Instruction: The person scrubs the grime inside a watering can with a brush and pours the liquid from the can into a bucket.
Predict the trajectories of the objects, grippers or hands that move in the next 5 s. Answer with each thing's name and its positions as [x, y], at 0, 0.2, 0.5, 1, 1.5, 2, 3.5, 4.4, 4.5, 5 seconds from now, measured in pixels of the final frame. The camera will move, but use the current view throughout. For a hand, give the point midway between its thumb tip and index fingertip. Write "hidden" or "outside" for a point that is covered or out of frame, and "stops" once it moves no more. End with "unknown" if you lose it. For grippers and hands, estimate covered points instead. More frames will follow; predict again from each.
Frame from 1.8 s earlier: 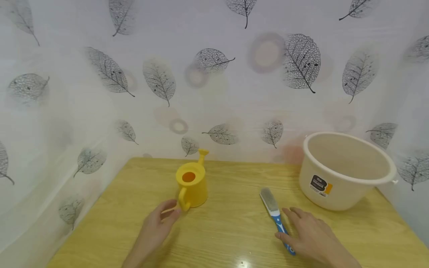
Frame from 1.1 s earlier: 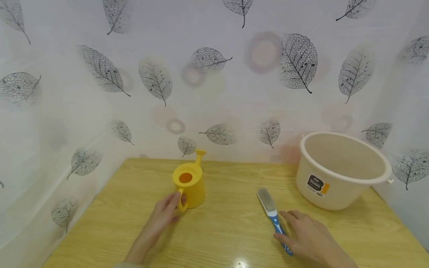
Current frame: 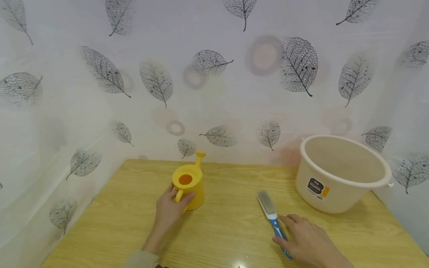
yellow watering can: [190, 187] [190, 187] [190, 186] [188, 183] [188, 180] [190, 181] [194, 185] [202, 189] [203, 190] [208, 191]
left hand: [189, 194] [189, 192] [191, 194] [189, 196] [186, 198] [187, 202] [192, 205] [196, 212] [197, 213] [202, 215]
right hand: [275, 229] [274, 229] [274, 230] [274, 230] [274, 231] [274, 230] [273, 231] [278, 237] stops

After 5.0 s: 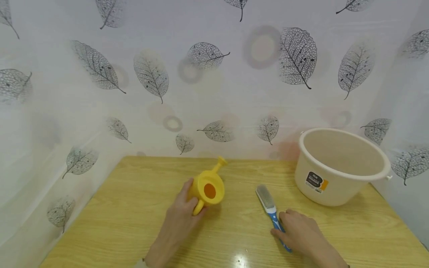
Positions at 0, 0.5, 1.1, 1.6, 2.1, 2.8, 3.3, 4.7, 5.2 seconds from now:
yellow watering can: [206, 188] [209, 187] [210, 187] [211, 187] [213, 186] [214, 186] [215, 187] [218, 187] [220, 186]
blue and white scrub brush: [272, 213] [275, 211] [271, 203] [266, 198] [262, 197] [256, 199] [256, 198] [243, 191] [239, 188]
left hand: [201, 211] [203, 209] [204, 209] [206, 208] [210, 208] [212, 211] [214, 213] [216, 214] [218, 213]
right hand: [277, 231] [283, 226] [281, 212] [275, 206] [272, 205] [265, 206] [265, 204] [253, 193] [248, 190]

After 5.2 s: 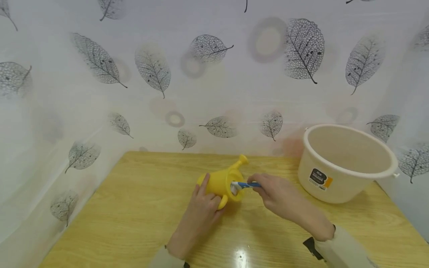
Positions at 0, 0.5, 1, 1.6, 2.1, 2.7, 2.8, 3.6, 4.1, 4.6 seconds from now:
blue and white scrub brush: [242, 185] [238, 189] [236, 190] [236, 189] [236, 186] [236, 186] [235, 186] [236, 190] [233, 191] [232, 191]
right hand: [250, 187] [242, 191] [239, 193] [243, 192] [241, 190] [239, 189] [239, 189] [238, 193] [242, 192] [235, 193]

